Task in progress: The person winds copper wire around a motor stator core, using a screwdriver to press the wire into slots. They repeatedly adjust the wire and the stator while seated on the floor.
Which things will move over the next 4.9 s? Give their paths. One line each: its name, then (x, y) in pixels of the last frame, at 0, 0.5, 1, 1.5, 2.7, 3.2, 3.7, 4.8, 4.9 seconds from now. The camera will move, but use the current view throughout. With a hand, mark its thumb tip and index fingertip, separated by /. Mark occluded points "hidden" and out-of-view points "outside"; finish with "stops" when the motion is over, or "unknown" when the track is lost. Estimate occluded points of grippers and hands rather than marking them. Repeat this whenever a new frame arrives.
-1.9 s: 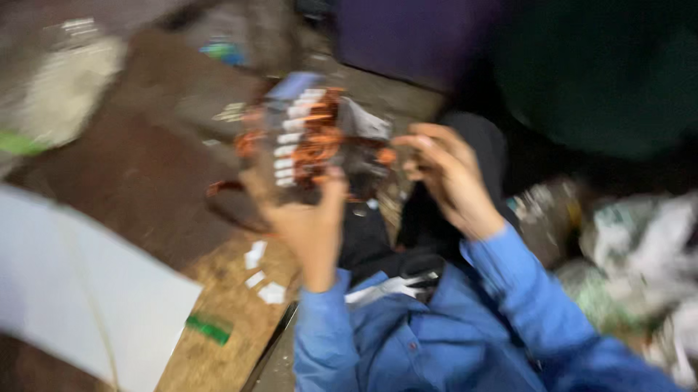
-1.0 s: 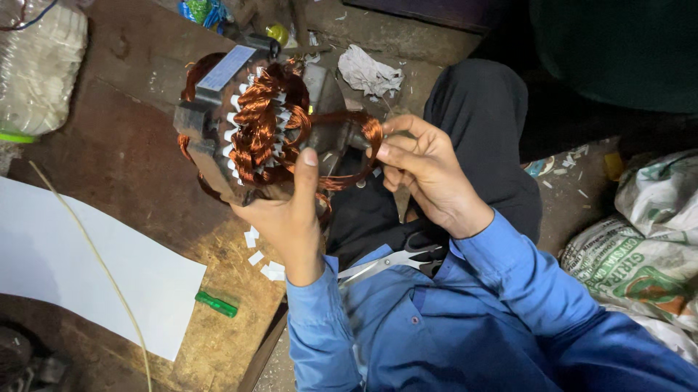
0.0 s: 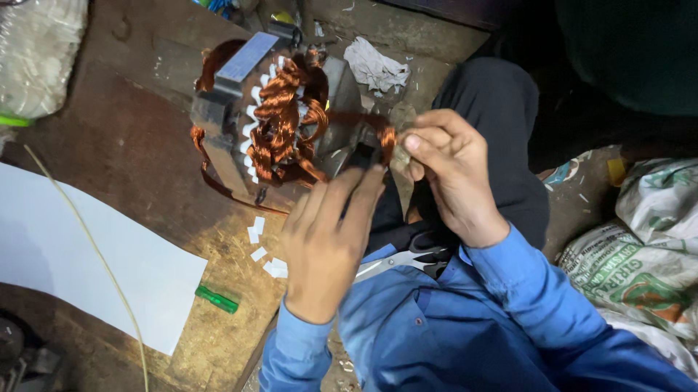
motor stator with copper windings: (263, 115) (263, 115) (263, 115) (263, 115) (263, 115) (285, 115) (282, 120) (288, 124) (294, 130)
left hand: (378, 196)/(378, 169) (375, 193)/(373, 179) (370, 192)/(368, 184) (375, 207)/(372, 197) (385, 271)/(355, 240) (346, 175)/(227, 147) (321, 158)/(246, 142) (276, 128)/(282, 109) (294, 149)/(296, 123)
right hand: (413, 141)/(416, 127) (389, 177)/(401, 174) (396, 190)/(411, 164) (395, 197)/(394, 171) (422, 206)/(450, 180) (410, 171)/(389, 164) (432, 232)/(415, 159) (324, 125)/(353, 76) (328, 126)/(348, 67)

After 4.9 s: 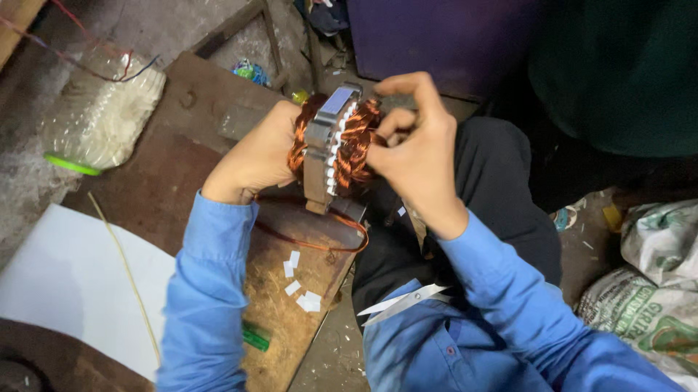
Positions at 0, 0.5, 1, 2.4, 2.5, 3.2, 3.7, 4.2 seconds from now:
motor stator with copper windings: (335, 144) (329, 126) (330, 129) (329, 126) (326, 129) (335, 135) (341, 139) (341, 139)
small white insulation paper piece: hidden hidden hidden hidden hidden (347, 273) (412, 248) (409, 215)
left hand: (338, 154)/(337, 136) (322, 132)/(313, 113) (332, 120)/(317, 113) (324, 120)/(319, 114) (302, 128)/(299, 109) (343, 291)/(328, 277) (404, 250)/(406, 247) (371, 218)/(362, 217)
right hand: (365, 135)/(382, 89) (372, 149)/(386, 126) (376, 135)/(385, 123) (366, 105)/(392, 122) (376, 120)/(390, 125) (354, 275)/(348, 267) (414, 249)/(411, 233) (412, 212)/(416, 204)

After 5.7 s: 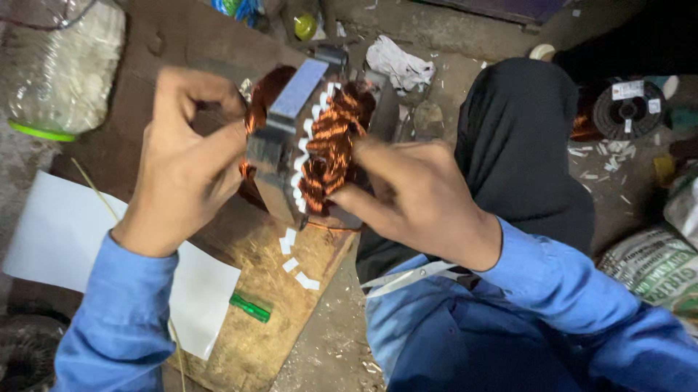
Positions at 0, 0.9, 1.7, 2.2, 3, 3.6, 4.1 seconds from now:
motor stator with copper windings: (303, 139) (325, 134) (334, 130) (321, 140) (324, 132) stops
small white insulation paper piece: hidden hidden hidden hidden (302, 293) (377, 275) (385, 226)
left hand: (254, 147)/(263, 121) (279, 141)/(301, 106) (286, 128)/(305, 108) (303, 143)/(311, 108) (221, 319)/(221, 312) (371, 285)/(367, 276) (371, 260)/(335, 233)
right hand: (344, 194)/(349, 154) (372, 156)/(384, 137) (368, 140)/(388, 124) (381, 149)/(405, 154) (336, 307)/(317, 295) (378, 287)/(374, 271) (398, 231)/(397, 219)

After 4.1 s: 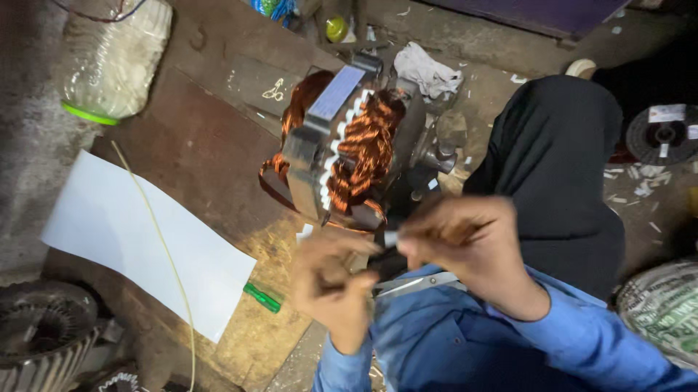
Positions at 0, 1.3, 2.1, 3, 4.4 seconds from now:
motor stator with copper windings: (339, 139) (339, 126) (324, 149) (324, 149) (340, 143)
left hand: (373, 268)/(341, 239) (266, 127)/(282, 105) (355, 206)/(353, 203) (425, 276)/(412, 220) (304, 153)/(302, 136)
right hand: (402, 244)/(402, 232) (389, 190)/(396, 149) (457, 168)/(456, 174) (394, 182)/(393, 175) (390, 172)/(384, 146)

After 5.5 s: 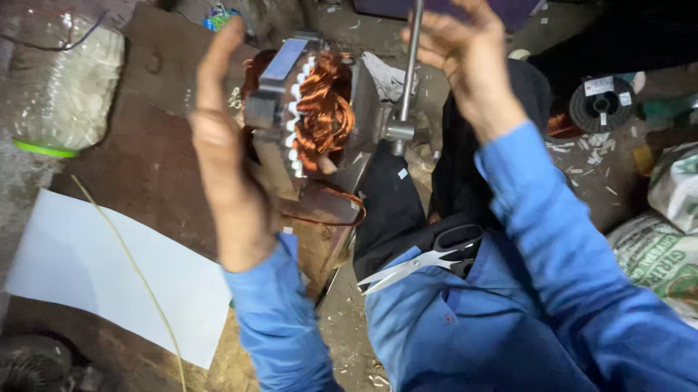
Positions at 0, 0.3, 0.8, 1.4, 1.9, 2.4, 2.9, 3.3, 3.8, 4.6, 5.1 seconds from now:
motor stator with copper windings: (299, 107) (312, 97) (287, 96) (293, 77) (303, 94) (296, 95) (295, 102) (345, 89) (373, 62) (275, 107) (280, 107)
green-handled screwdriver: (257, 286) (257, 286) (257, 286) (257, 286) (257, 286) (257, 286) (257, 286) (257, 286) (264, 288) (563, 151) (552, 151)
metal vise handle: (411, 60) (398, 165) (438, 62) hidden hidden (394, 168) (414, 77) (420, 143) (399, 134) stops
left hand: (258, 108)/(245, 43) (284, 96)/(262, 31) (199, 126)/(268, 85) (255, 107)/(254, 99) (295, 110)/(267, 93) (277, 98)/(264, 95) (272, 108)/(249, 92) (270, 81)/(249, 62) (289, 290)/(282, 301) (345, 170)/(239, 127) (344, 149)/(290, 108)
right hand: (433, 26)/outside (397, 238)/(368, 218) (377, 131)/(376, 122) (362, 147)/(403, 23) (355, 149)/(378, 30) (406, 220)/(396, 217) (405, 30)/(403, 51) (417, 119)/(404, 136) (436, 146)/(440, 158) (582, 174)/(587, 153) (554, 166)/(557, 148)

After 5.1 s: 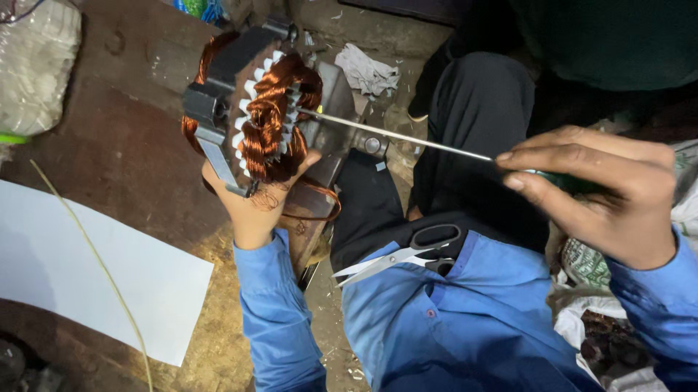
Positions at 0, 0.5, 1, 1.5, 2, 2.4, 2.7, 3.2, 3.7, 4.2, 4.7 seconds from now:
motor stator with copper windings: (251, 109) (253, 103) (241, 99) (256, 96) (253, 98) (240, 104) (246, 111) (281, 117) stops
green-handled screwdriver: (507, 164) (468, 173) (421, 243) (468, 149) (451, 191) (377, 182) (392, 201) (300, 242) (238, 252) stops
left hand: (313, 155)/(258, 111) (310, 158)/(242, 119) (309, 146)/(263, 119) (314, 147)/(240, 115) (271, 182)/(247, 129) (246, 166)/(246, 146) (254, 172)/(246, 149) (198, 290)/(207, 288) (194, 293)/(213, 288) (199, 288)/(220, 284) (199, 286)/(219, 281)
right hand: (510, 179)/(512, 162) (488, 181)/(473, 168) (446, 281)/(404, 224) (467, 160)/(448, 139) (490, 215)/(460, 192) (420, 221)/(392, 181) (381, 224)/(355, 187) (339, 267)/(315, 241) (269, 276)/(238, 263) (271, 286)/(239, 265) (269, 293)/(242, 270)

